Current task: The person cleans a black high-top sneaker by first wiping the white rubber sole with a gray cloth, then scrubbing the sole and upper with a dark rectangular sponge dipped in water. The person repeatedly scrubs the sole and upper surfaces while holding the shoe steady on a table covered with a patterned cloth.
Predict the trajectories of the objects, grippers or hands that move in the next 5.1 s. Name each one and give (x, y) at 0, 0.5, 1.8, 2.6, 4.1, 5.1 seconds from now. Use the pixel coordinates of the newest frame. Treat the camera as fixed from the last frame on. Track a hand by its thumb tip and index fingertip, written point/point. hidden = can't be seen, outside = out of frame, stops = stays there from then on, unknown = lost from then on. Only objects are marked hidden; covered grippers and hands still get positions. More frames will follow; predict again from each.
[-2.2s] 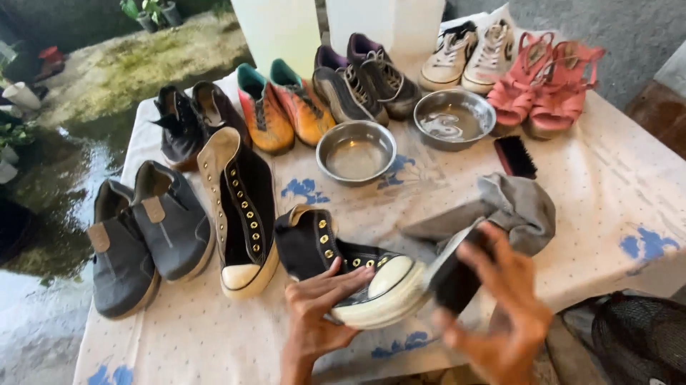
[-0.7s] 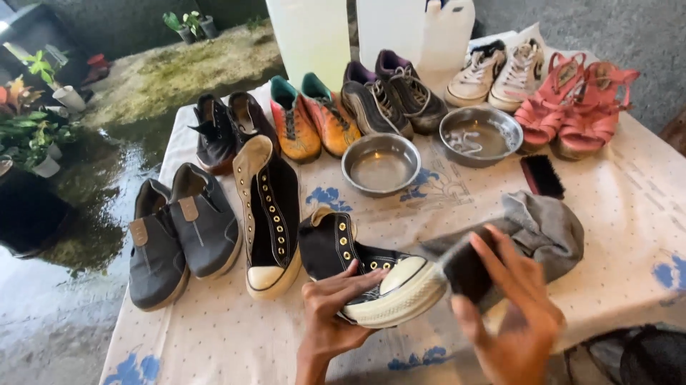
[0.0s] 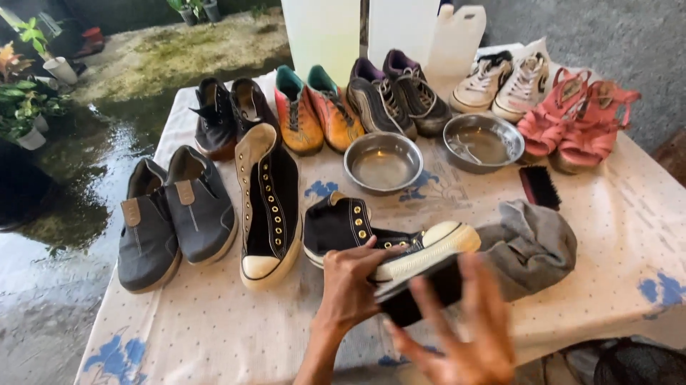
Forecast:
black high-top sneaker: (381, 246) (380, 242) (385, 247) (387, 244) (382, 247) (355, 254)
dark rectangular sponge: (420, 293) (459, 260) (503, 257) (444, 282) (460, 276) (454, 258)
left hand: (398, 279)/(407, 246) (390, 285)/(410, 250) (437, 283)/(420, 254) (395, 281)/(419, 258) (419, 281)/(404, 257) (381, 292)/(367, 264)
right hand: (390, 319)/(420, 280) (415, 279)/(453, 251) (451, 278)/(511, 247) (400, 301)/(423, 275) (411, 305)/(433, 291) (450, 298)/(461, 233)

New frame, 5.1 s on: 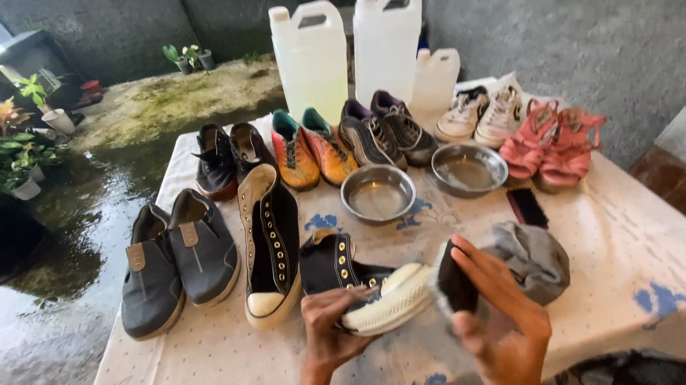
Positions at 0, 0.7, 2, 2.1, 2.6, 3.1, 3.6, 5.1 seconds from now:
black high-top sneaker: (361, 283) (370, 287) (387, 294) (387, 297) (386, 297) (391, 300) stops
dark rectangular sponge: (454, 280) (465, 286) (459, 297) (485, 286) (491, 313) (488, 297) (485, 310) (481, 303)
left hand: (389, 319)/(374, 292) (405, 329)/(393, 294) (415, 356)/(420, 308) (418, 331)/(424, 314) (422, 355)/(420, 309) (421, 330)/(433, 316) (419, 328)/(432, 317) (430, 366)/(432, 319)
right hand: (455, 318)/(459, 256) (465, 315)/(467, 261) (462, 331)/(443, 283) (465, 310)/(453, 270) (494, 337)/(472, 294) (489, 326)/(478, 282) (487, 343)/(476, 297) (484, 337)/(470, 292)

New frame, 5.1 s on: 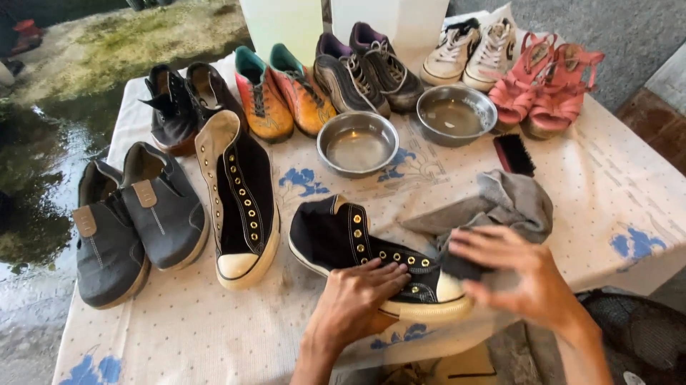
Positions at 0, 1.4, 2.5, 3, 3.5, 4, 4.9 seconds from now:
dark rectangular sponge: (463, 257) (496, 289) (511, 280) (493, 277) (506, 280) (510, 276) (482, 283)
left hand: (409, 320)/(412, 274) (410, 310)/(417, 273) (401, 310)/(417, 275) (395, 308)/(414, 274) (399, 308)/(414, 275) (392, 308)/(413, 275) (414, 324)/(414, 279)
right hand: (464, 290)/(452, 246) (454, 307)/(491, 275) (475, 289)/(512, 269) (464, 291)/(502, 262) (469, 287)/(495, 266) (479, 285)/(503, 261) (453, 300)/(464, 263)

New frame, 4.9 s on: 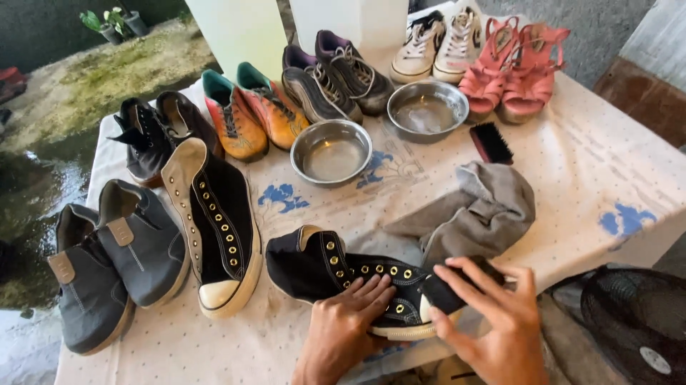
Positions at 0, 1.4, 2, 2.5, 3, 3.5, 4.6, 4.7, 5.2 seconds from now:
black high-top sneaker: (354, 284) (295, 257) (337, 268) (318, 288) (321, 295) stops
dark rectangular sponge: (459, 286) (457, 196) (423, 190) (357, 208) (366, 192) (348, 204) (357, 196) (343, 202) (359, 197)
left hand: (401, 334)/(396, 288) (331, 272)/(289, 212) (378, 276)/(340, 216) (374, 291)/(313, 238) (380, 289)/(318, 237) (378, 283)/(334, 230) (363, 290)/(336, 231) (361, 294)/(338, 230) (377, 287)/(339, 232)
right hand: (432, 307)/(439, 267) (480, 206)/(458, 178) (416, 224)/(420, 178) (354, 242)/(339, 208) (349, 221)/(344, 193) (342, 236)/(328, 210) (345, 223)/(338, 200) (335, 229)/(323, 214) (352, 224)/(340, 205)

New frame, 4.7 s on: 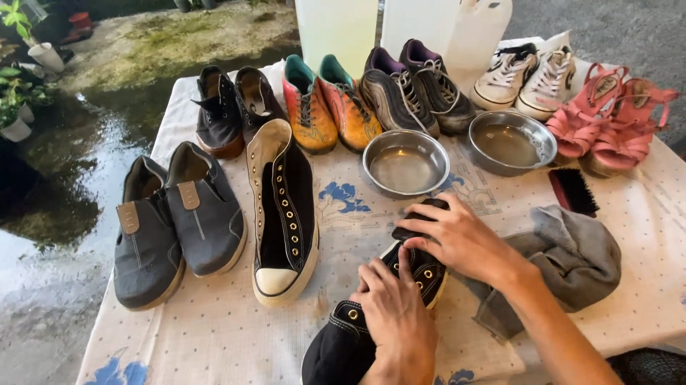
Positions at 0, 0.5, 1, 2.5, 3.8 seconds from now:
dark rectangular sponge: (420, 219) (442, 218) (442, 216) (451, 227) (443, 217)
left hand: (416, 317)/(403, 246) (435, 314)/(404, 247) (430, 316)/(402, 246) (435, 314)/(403, 247) (435, 313)/(403, 245)
right hand: (409, 245)/(394, 226) (433, 245)/(414, 221) (432, 249)/(416, 220) (444, 266)/(423, 235) (434, 259)/(418, 225)

